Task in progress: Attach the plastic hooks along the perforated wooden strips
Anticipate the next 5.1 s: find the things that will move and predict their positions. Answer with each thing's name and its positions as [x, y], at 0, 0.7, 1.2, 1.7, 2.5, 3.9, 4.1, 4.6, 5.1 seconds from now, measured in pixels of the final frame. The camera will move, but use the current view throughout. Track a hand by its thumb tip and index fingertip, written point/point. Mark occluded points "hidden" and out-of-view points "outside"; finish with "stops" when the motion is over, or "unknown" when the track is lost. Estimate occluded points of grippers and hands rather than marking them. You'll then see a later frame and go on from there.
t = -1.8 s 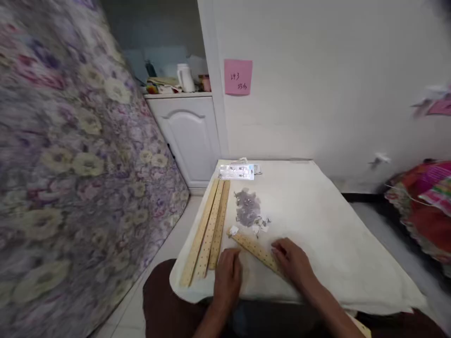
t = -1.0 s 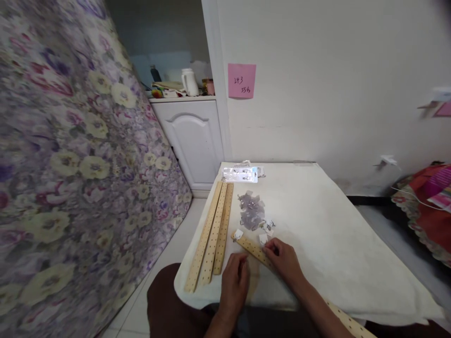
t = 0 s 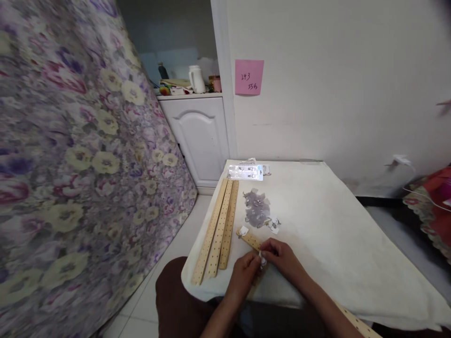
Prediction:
white plastic hook: [262, 259] [259, 243] [258, 244] [259, 244] [259, 245] [259, 245] [259, 245] [260, 242] [261, 242]
left hand: [262, 256]/[259, 269] [254, 256]/[256, 253] stops
right hand: [264, 253]/[262, 252] [261, 237]/[260, 239] [262, 239]/[260, 241] [262, 239]/[260, 240] [262, 239]/[260, 241] [260, 242]/[260, 240] stops

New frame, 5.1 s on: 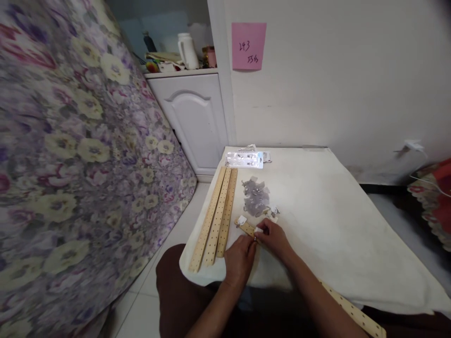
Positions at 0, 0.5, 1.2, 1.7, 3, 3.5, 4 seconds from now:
right hand: [258, 233]/[259, 231] [257, 234]/[258, 231] [258, 233]/[257, 231] [258, 232]/[258, 231] [273, 228]/[269, 228] [274, 219]/[275, 218] [287, 219]/[286, 223]

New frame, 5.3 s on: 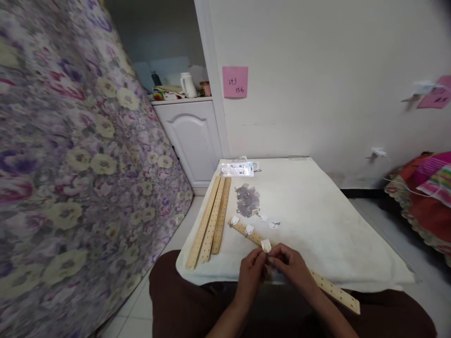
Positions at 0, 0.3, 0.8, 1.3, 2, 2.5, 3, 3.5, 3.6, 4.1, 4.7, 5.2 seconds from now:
white plastic hook: [266, 246] [264, 250] [272, 257] [266, 240] stops
left hand: [266, 252]/[270, 256] [263, 254]/[264, 262] [271, 258]/[270, 270] [260, 253]/[262, 253] [262, 249]/[264, 248] [262, 250]/[263, 249] [262, 250]/[263, 249] [262, 250]/[263, 249] [262, 250]/[263, 249] [261, 249]/[263, 249] [261, 251]/[262, 249] [247, 244]/[246, 238]
right hand: [270, 258]/[272, 260] [267, 267]/[270, 267] [273, 252]/[273, 253] [268, 235]/[267, 237] [266, 236]/[266, 238] [267, 236]/[266, 238] [267, 236]/[266, 238] [264, 239]/[265, 238] [264, 239]/[264, 236] [265, 238]/[263, 238] [270, 234]/[264, 234] [265, 228]/[260, 227]

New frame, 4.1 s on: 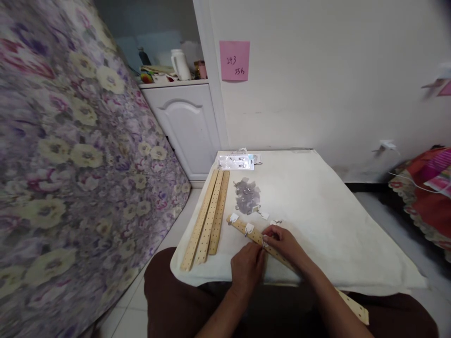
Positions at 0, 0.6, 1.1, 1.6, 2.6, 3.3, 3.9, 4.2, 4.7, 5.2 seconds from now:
left hand: [262, 251]/[263, 250] [262, 253]/[263, 250] [247, 246]/[245, 239] [244, 238]/[246, 238] stops
right hand: [266, 238]/[264, 238] [271, 234]/[265, 233] [266, 228]/[260, 226] [252, 229]/[247, 224] [252, 229]/[247, 225] [252, 229]/[247, 224] [251, 229]/[248, 225] [251, 229]/[247, 225] [254, 225]/[250, 222] [288, 222]/[282, 219]

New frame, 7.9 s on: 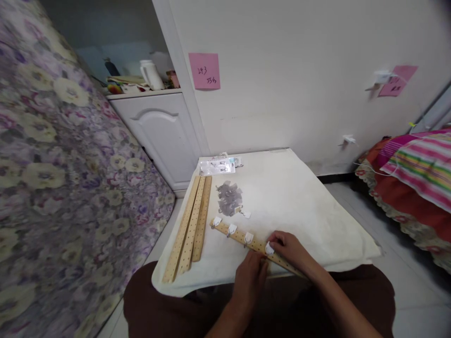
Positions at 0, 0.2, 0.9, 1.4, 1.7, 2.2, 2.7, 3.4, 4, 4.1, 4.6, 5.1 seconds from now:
perforated wooden strip: [266, 252] [266, 252] [266, 252] [266, 252] [266, 252] [266, 252] [266, 250] [266, 240] stops
white plastic hook: [270, 248] [270, 248] [270, 251] [270, 251] [270, 251] [270, 248] [270, 238] stops
white plastic hook: [247, 214] [247, 214] [247, 214] [247, 214] [247, 214] [247, 214] [247, 214] [247, 214] [246, 213] [245, 213] [250, 212] [295, 228]
left hand: [264, 264]/[268, 257] [265, 262]/[268, 260] [265, 262]/[268, 262] [265, 261]/[268, 262] [264, 261]/[268, 262] [265, 263]/[268, 261] [264, 266]/[266, 265] [263, 264]/[264, 268] [260, 264]/[261, 268] [259, 265]/[261, 269] [258, 264]/[260, 270] [279, 271]/[281, 277]
right hand: [272, 244]/[269, 246] [272, 243]/[268, 245] [270, 245]/[268, 246] [269, 246]/[268, 246] [269, 246]/[268, 246] [272, 243]/[269, 242] [289, 273]/[286, 259] [291, 254]/[289, 248] [252, 216]/[250, 213] [248, 216]/[246, 212] [252, 212]/[248, 211] [298, 226]/[293, 224]

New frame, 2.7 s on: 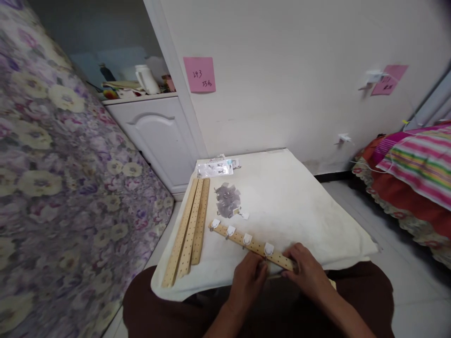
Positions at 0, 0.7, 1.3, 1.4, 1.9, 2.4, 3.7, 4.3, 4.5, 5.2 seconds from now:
perforated wooden strip: [265, 252] [265, 241] stops
white plastic hook: [245, 215] [245, 215] [244, 214] [243, 214] [248, 213] [294, 227] [296, 239] [296, 241] stops
left hand: [263, 267]/[265, 266] [262, 265]/[263, 270] [259, 266]/[260, 270] [258, 266]/[260, 271] [258, 266]/[260, 271] [278, 272]/[280, 278] [286, 267]/[297, 252] [286, 267]/[297, 251] [285, 265]/[295, 247] [285, 263]/[294, 248]
right hand: [288, 273]/[285, 260] [289, 254]/[287, 248] [250, 217]/[249, 214] [246, 217]/[244, 214] [250, 213]/[246, 213] [296, 226]/[291, 224] [295, 239]/[292, 237] stops

